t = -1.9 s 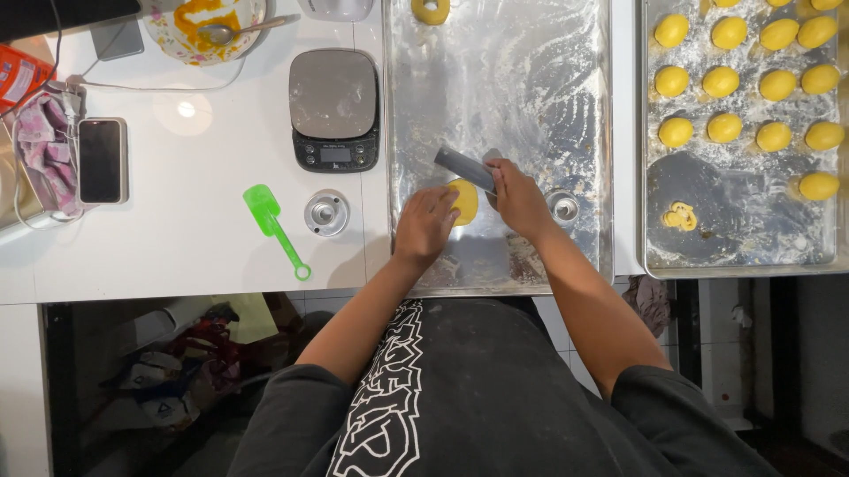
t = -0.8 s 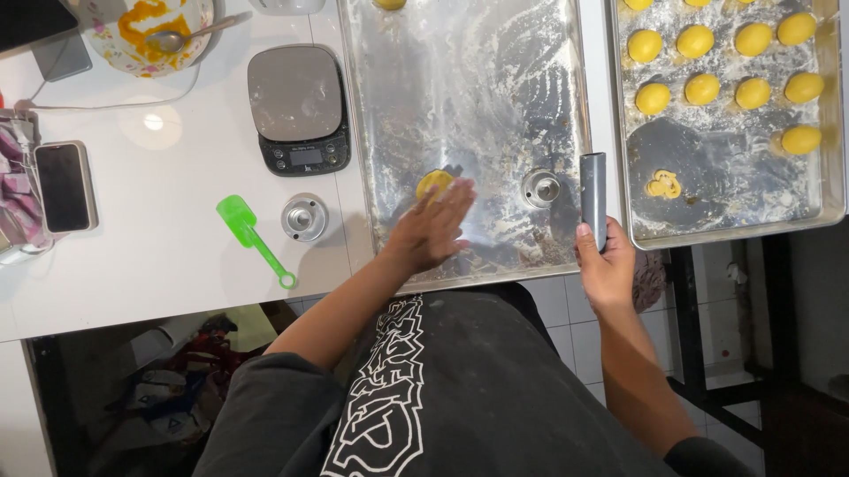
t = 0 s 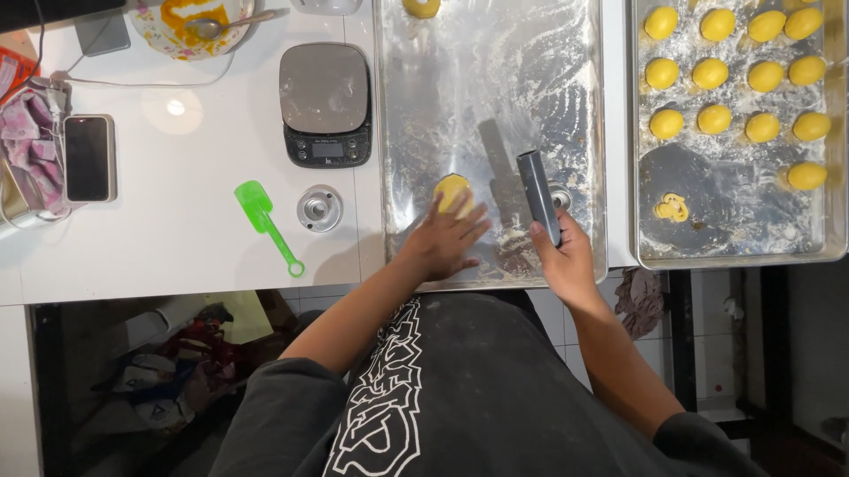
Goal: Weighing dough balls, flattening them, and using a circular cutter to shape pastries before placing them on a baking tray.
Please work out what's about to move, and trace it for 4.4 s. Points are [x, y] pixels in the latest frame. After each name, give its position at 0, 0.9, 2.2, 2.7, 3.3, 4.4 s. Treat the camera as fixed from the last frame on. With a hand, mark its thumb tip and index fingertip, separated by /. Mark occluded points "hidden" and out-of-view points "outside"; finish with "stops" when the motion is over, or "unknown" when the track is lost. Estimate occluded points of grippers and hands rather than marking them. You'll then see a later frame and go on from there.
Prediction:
gray pipe rolling pin: [539, 197] [524, 189] [469, 167] [468, 199] [469, 233] [552, 247]
flattened yellow dough piece: [454, 195] [470, 188] [463, 194] [463, 194] [463, 194] [477, 190]
left hand: [483, 262]/[490, 220] [463, 187]/[455, 182] [454, 142]/[445, 105] [460, 215]/[451, 174] [448, 257]/[447, 236] [476, 182]/[467, 177]
right hand: [537, 222]/[531, 224] [527, 210]/[529, 210] [482, 146]/[498, 116] [472, 221]/[497, 175] [493, 243]/[496, 234] [567, 268]/[571, 250]

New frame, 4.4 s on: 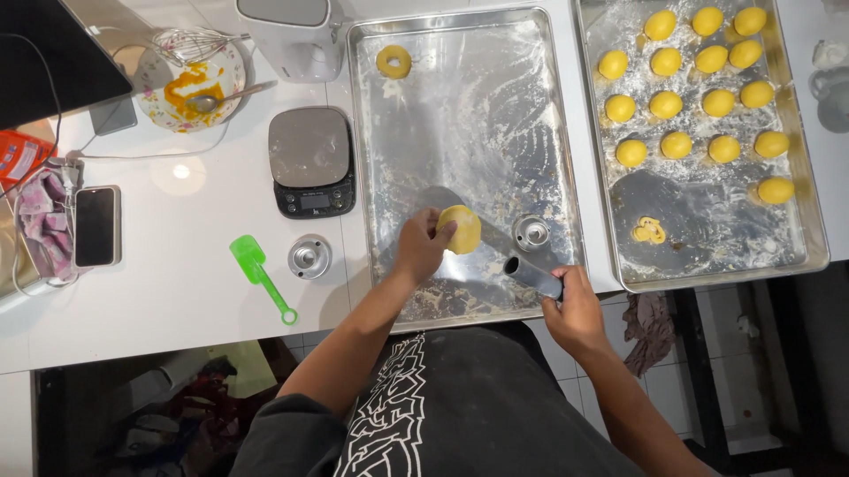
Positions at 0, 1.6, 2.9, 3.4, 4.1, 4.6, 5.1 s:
gray pipe rolling pin: [536, 278] [527, 284] [443, 187] [444, 198] [447, 251] [495, 265] [495, 265]
right hand: [552, 298]/[555, 280] [489, 291]/[496, 277] [466, 186]/[464, 168] [465, 211]/[471, 176] [481, 250]/[471, 240] [482, 254]/[490, 195] [453, 251]/[455, 195]

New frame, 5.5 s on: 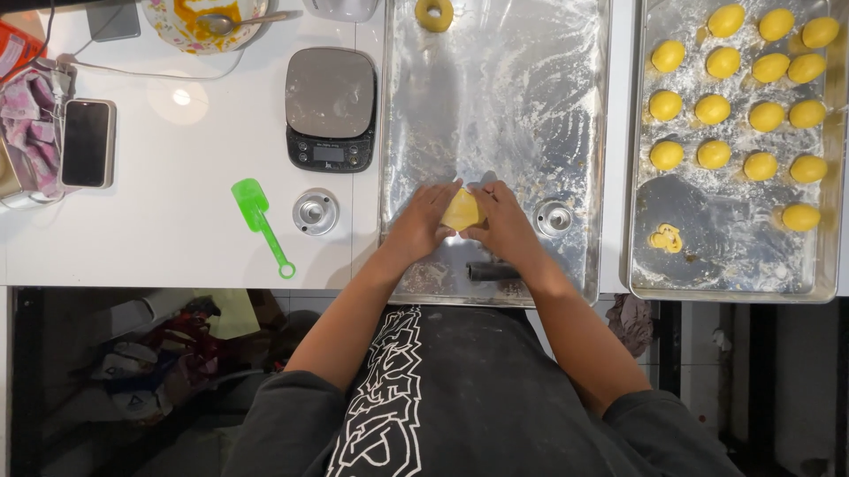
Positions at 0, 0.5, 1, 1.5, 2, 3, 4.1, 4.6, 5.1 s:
round metal doughnut cutter: [553, 217] [553, 217] [556, 216] [535, 211] [466, 210] [464, 210] [530, 195] stops
left hand: [458, 239]/[460, 187] [445, 232]/[449, 189] [488, 229]/[465, 177] [490, 227]/[492, 206] [448, 236]/[436, 204] [457, 238]/[444, 200] [452, 237]/[448, 186] [453, 234]/[452, 195] [453, 231]/[451, 199]
right hand: [464, 237]/[471, 191] [467, 239]/[476, 190] [543, 233]/[580, 200] [527, 218]/[543, 197] [466, 221]/[467, 198] [487, 233]/[488, 194] [470, 238]/[466, 185] [467, 235]/[466, 190] [465, 234]/[465, 194]

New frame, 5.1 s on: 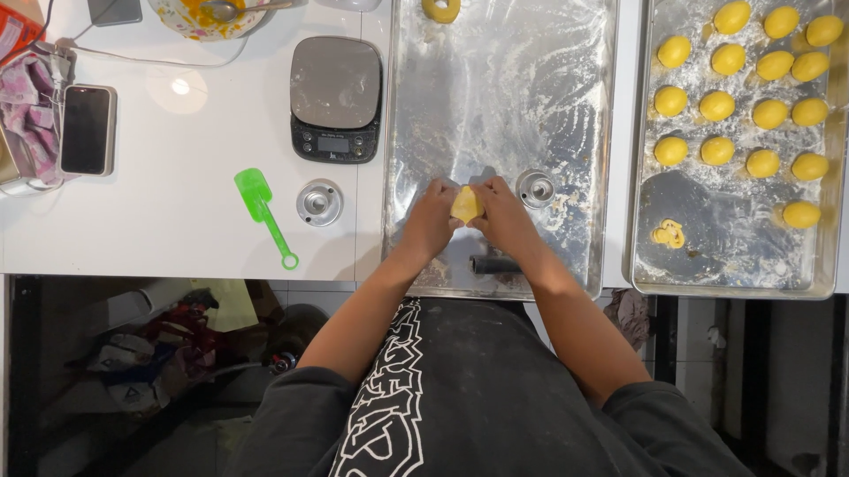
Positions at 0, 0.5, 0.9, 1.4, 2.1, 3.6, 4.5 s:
round metal doughnut cutter: [535, 188] [535, 188] [536, 189] [499, 196] [464, 204] stops
left hand: [459, 225]/[457, 192] [467, 235]/[463, 180] [490, 213]/[488, 204] [465, 227]/[445, 190] [460, 230]/[447, 192] [449, 222]/[448, 198] [453, 225]/[447, 190]
right hand: [471, 228]/[472, 188] [484, 221]/[499, 175] [526, 208]/[545, 174] [498, 206]/[501, 181] [470, 217]/[465, 193] [462, 216]/[464, 191] [538, 207]/[533, 183]

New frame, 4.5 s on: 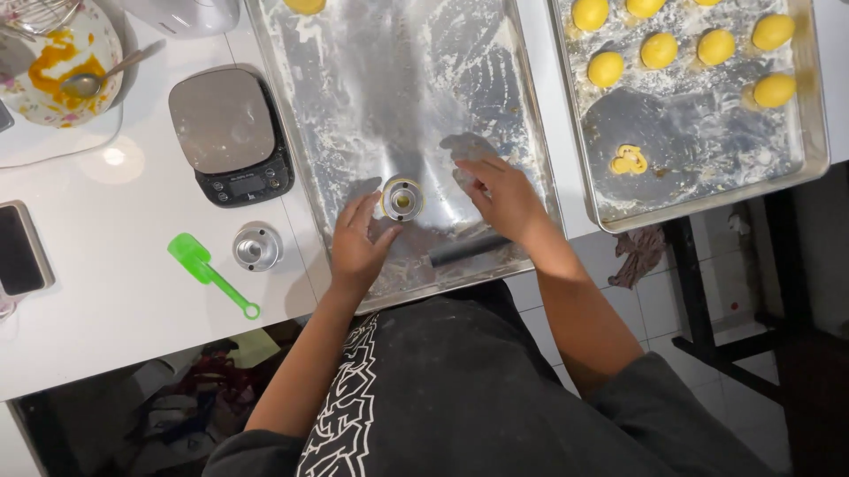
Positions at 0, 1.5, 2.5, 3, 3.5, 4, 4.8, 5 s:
round metal doughnut cutter: [402, 199] [405, 198] [390, 184] [386, 178] [399, 194] stops
left hand: [395, 231]/[377, 197] [285, 286]/[270, 269] [273, 295]/[257, 277] [279, 295]/[262, 275] [292, 291]/[277, 270] [370, 215]/[369, 205] [375, 209]/[378, 208] [373, 205]/[377, 206]
right hand: [472, 188]/[458, 165] [403, 206]/[409, 191] [387, 190]/[399, 178] [379, 176]/[392, 165] [393, 189]/[406, 183] [388, 199]/[408, 186] [392, 210]/[403, 191] [397, 211]/[402, 190]

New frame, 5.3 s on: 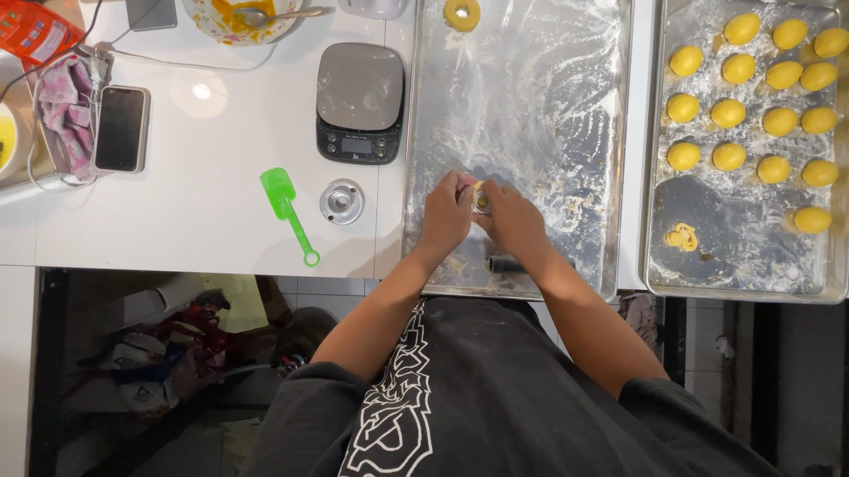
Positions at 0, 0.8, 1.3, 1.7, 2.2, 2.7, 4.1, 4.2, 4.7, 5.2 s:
flattened yellow dough piece: [480, 200] [480, 200] [480, 200] [481, 196] [489, 198] hidden [510, 215] [509, 216] [519, 193] [517, 29]
round metal doughnut cutter: [480, 200] [485, 200] [479, 201] [485, 198] [491, 200] [502, 201] [576, 201] stops
thin yellow dough trimming: hidden [549, 204] [745, 266] [707, 248] [698, 256] stops
left hand: [470, 188]/[475, 188] [489, 229]/[486, 184] [487, 223]/[478, 183] [498, 216]/[482, 182] [512, 214]/[494, 183] [497, 221]/[486, 170] [506, 213]/[509, 189] [506, 215]/[510, 191] [500, 177]/[506, 178] [503, 14]/[500, 17]
right hand: [478, 221]/[487, 196] [580, 200]/[572, 202] [772, 250]/[772, 256] [649, 250]/[703, 230] [535, 194]/[501, 197] [496, 206]/[507, 184] [511, 218]/[515, 202] [511, 220]/[514, 203] [527, 178]/[524, 171] [534, 20]/[529, 9]

